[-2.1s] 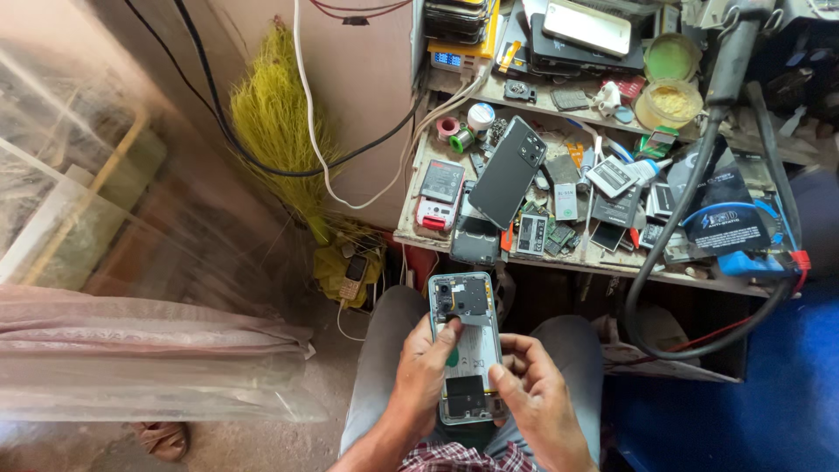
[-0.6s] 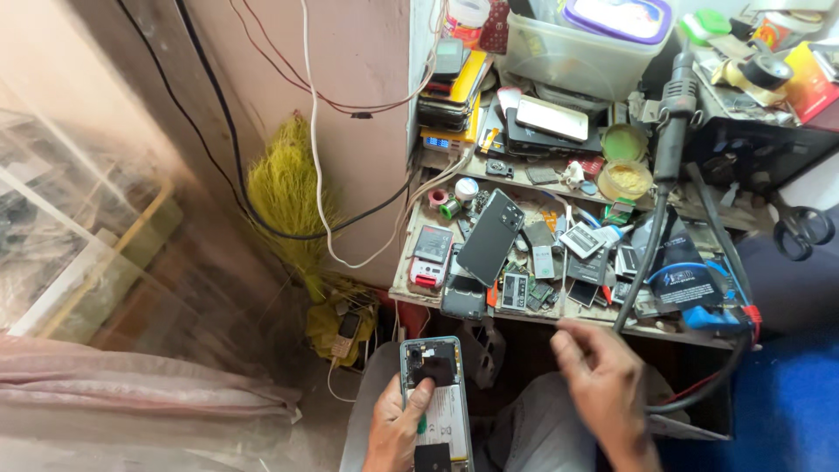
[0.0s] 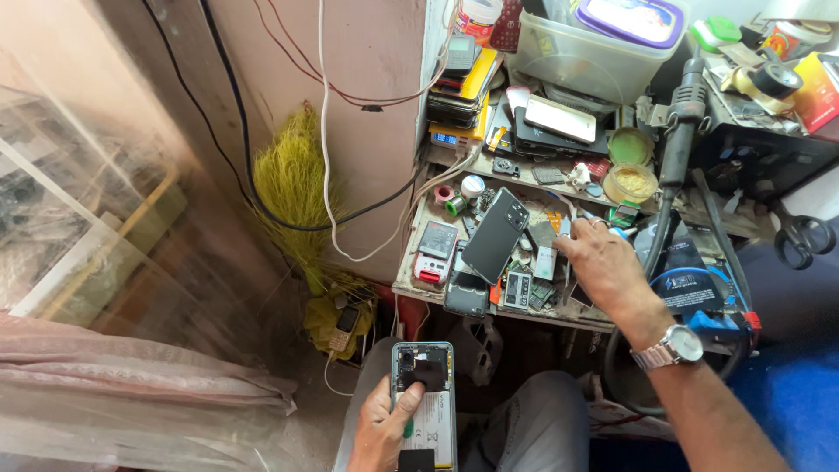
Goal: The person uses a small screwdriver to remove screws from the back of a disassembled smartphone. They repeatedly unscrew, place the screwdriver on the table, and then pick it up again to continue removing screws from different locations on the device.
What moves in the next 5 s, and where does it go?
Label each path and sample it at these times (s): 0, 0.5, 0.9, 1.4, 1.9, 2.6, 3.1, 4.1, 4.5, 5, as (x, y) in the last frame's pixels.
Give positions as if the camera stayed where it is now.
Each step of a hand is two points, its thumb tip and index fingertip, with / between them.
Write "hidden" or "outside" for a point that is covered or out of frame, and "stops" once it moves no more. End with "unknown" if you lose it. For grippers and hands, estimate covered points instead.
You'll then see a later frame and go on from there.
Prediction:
small silver screwdriver: hidden hidden (650, 202) (609, 335) (547, 450) (528, 468) (525, 465) (511, 452) (502, 454) (486, 459)
left hand: (417, 385)/(424, 381) (409, 388)/(413, 375) (401, 380)/(421, 368) (410, 373)/(451, 365) (402, 375)/(446, 370) (396, 381)/(438, 374) (394, 383)/(435, 373) (396, 386)/(434, 371) (400, 390)/(433, 371) (413, 405)/(428, 371)
right hand: (577, 252)/(557, 242) (575, 255)/(566, 240) (658, 211)/(671, 195) (610, 334)/(580, 326) (533, 456)/(516, 454) (516, 471)/outside (518, 469)/(490, 468) (516, 455)/(512, 443) (502, 455)/(502, 444) (476, 463)/(488, 451)

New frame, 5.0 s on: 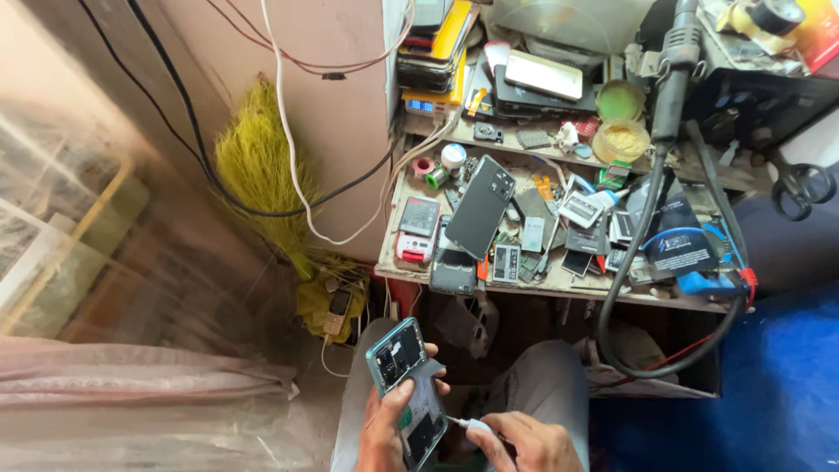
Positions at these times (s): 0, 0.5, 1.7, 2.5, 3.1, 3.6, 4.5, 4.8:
opened smartphone without back cover: (408, 393) (412, 394) (413, 395) (410, 397) (384, 400) (373, 407) stops
small silver screwdriver: (482, 429) (473, 429) (478, 430) (489, 434) (603, 300) (593, 296) (604, 252) (605, 244)
white-labelled square battery: (581, 210) (581, 210) (581, 210) (581, 210) (581, 210) (581, 210) (556, 192) (552, 194)
dark grey flat battery: (585, 239) (585, 239) (585, 239) (585, 239) (585, 239) (585, 239) (588, 205) (584, 206)
small black phone screen: (577, 262) (577, 262) (577, 262) (577, 262) (577, 262) (577, 262) (584, 240) (583, 241)
left hand: (404, 382)/(419, 347) (409, 382)/(426, 352) (409, 385)/(429, 355) (398, 379)/(428, 355) (370, 385)/(403, 357) (360, 392)/(391, 362) (359, 396)/(390, 366) (356, 396)/(386, 367)
right hand: (473, 433)/(484, 420) (477, 443)/(477, 418) (468, 451)/(466, 410) (477, 446)/(473, 429) (584, 299)/(583, 284) (586, 306)/(573, 279) (587, 256)/(601, 236) (592, 251)/(607, 244)

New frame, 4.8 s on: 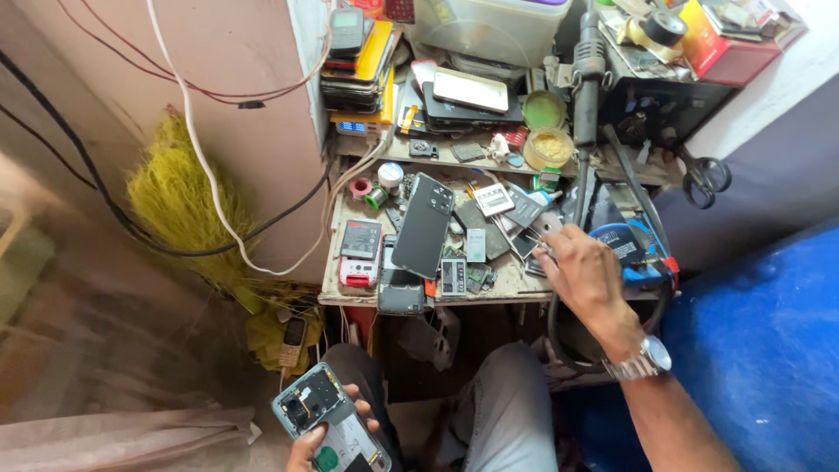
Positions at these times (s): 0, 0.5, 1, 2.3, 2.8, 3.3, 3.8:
opened smartphone without back cover: (333, 431) (332, 432) (334, 435) (342, 428) (343, 426) (353, 429) (360, 415)
small silver screwdriver: (543, 245) (538, 238) (533, 275) hidden hidden (526, 340) outside
left hand: (316, 426)/(346, 389) (318, 429)/(346, 392) (319, 431)/(348, 395) (330, 427)/(354, 388) (329, 427)/(353, 387) (335, 427)/(348, 380) (342, 400)/(379, 366)
right hand: (532, 253)/(545, 245) (531, 248)/(551, 243) (519, 275)/(526, 265) (470, 262)/(485, 219) (514, 234)/(518, 183) (524, 353)/(521, 326) outside/(429, 456)

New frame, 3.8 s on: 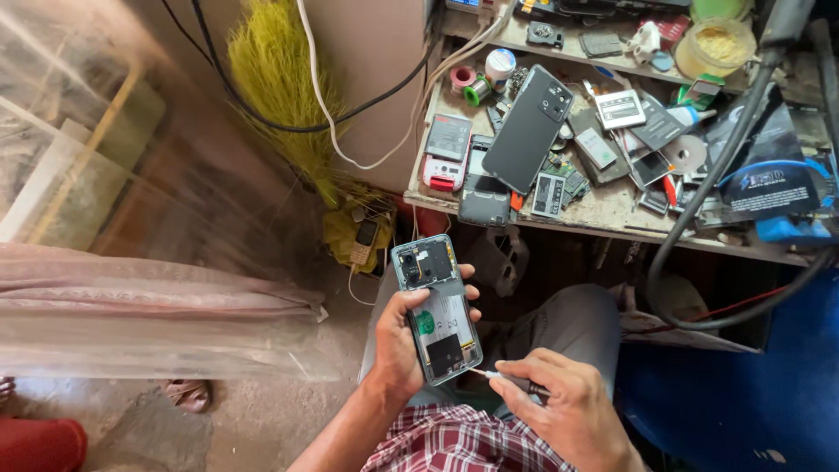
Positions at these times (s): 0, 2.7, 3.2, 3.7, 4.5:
opened smartphone without back cover: (437, 309) (439, 257) (420, 294) stops
small silver screwdriver: (511, 380) hidden (464, 346) (479, 347) (491, 342)
left hand: (422, 291)/(461, 267) (456, 275)/(475, 256) (414, 284)/(441, 259) (412, 281)/(443, 254) (406, 275)/(440, 251)
right hand: (496, 383)/(501, 363) (520, 391)/(527, 377) (458, 366)/(459, 336) (462, 359)/(465, 334) (476, 354)/(480, 335)

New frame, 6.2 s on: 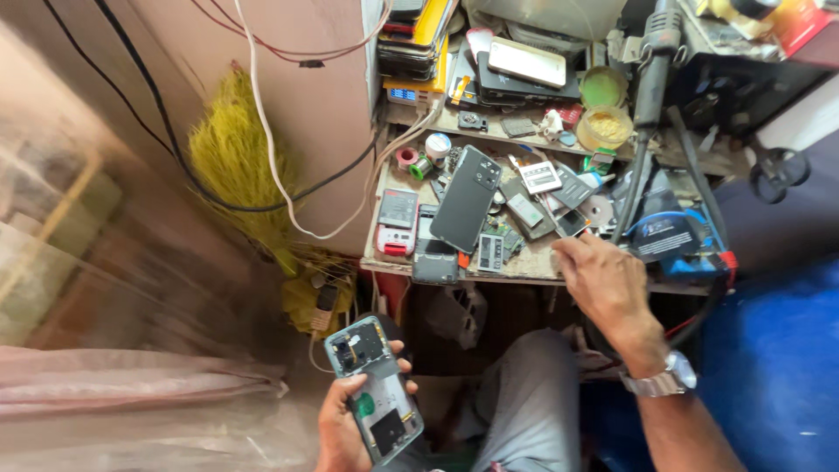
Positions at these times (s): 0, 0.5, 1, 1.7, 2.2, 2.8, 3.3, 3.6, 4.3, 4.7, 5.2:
opened smartphone without back cover: (375, 389) (375, 387) (387, 370) (376, 362) (378, 366) (384, 372) (383, 371) (379, 371) (384, 371) (378, 369) (374, 376)
small silver screwdriver: (564, 260) (526, 324) (483, 399) (461, 417) (449, 419) (446, 414) (445, 413) (449, 413) (453, 412) (465, 413) (570, 275)
left hand: (359, 377)/(392, 343) (356, 373)/(389, 339) (357, 340)/(400, 315) (350, 340)/(388, 308) (358, 350)/(389, 311) (373, 370)/(409, 322) (374, 371)/(405, 321) (371, 371)/(403, 320) (382, 398)/(405, 320) (376, 397)/(397, 319) (370, 383)/(383, 316)
right hand: (559, 254)/(559, 248) (565, 243)/(565, 236) (482, 416)/(470, 373) (442, 422)/(448, 408) (436, 427)/(440, 409) (442, 414)/(455, 413) (434, 418)/(436, 398) (437, 419)/(438, 391) (441, 419)/(446, 398) (447, 423)/(454, 401) (555, 272)/(557, 261)

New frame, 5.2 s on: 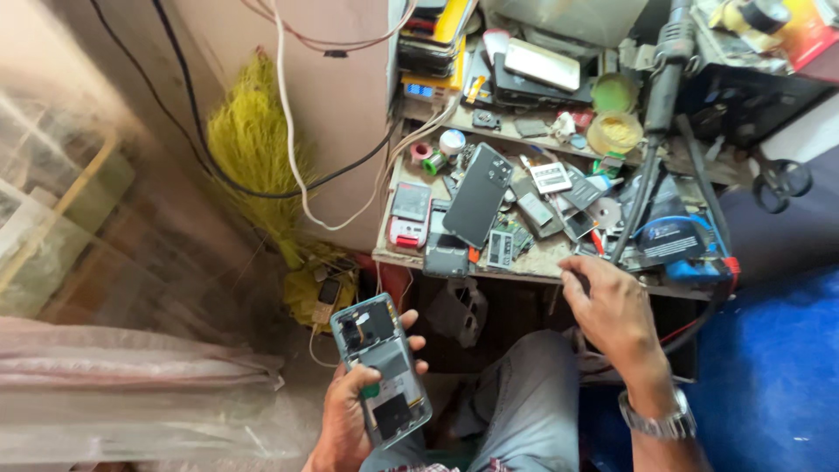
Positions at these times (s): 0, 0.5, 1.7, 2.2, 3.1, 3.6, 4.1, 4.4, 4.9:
opened smartphone without back cover: (380, 371) (373, 379) (370, 368) (378, 365) (378, 367) (377, 366) (362, 370) (357, 372) (354, 375)
small silver screwdriver: (577, 278) (578, 254) (431, 435) (424, 427) (426, 427) (435, 427) (506, 353) (595, 270) (579, 255)
left hand: (377, 378)/(390, 312) (366, 379)/(395, 332) (367, 365)/(386, 318) (383, 373)/(398, 324) (383, 371)/(399, 323) (379, 367)/(395, 320) (358, 366)/(381, 320) (351, 370)/(376, 324) (347, 371)/(375, 326)
right hand: (562, 274)/(564, 264) (570, 251)/(573, 244) (419, 446)/(418, 420) (417, 441)/(420, 420) (417, 443)/(413, 405) (420, 437)/(419, 417) (499, 364)/(497, 341) (577, 264)/(580, 256) (571, 250)/(575, 244)

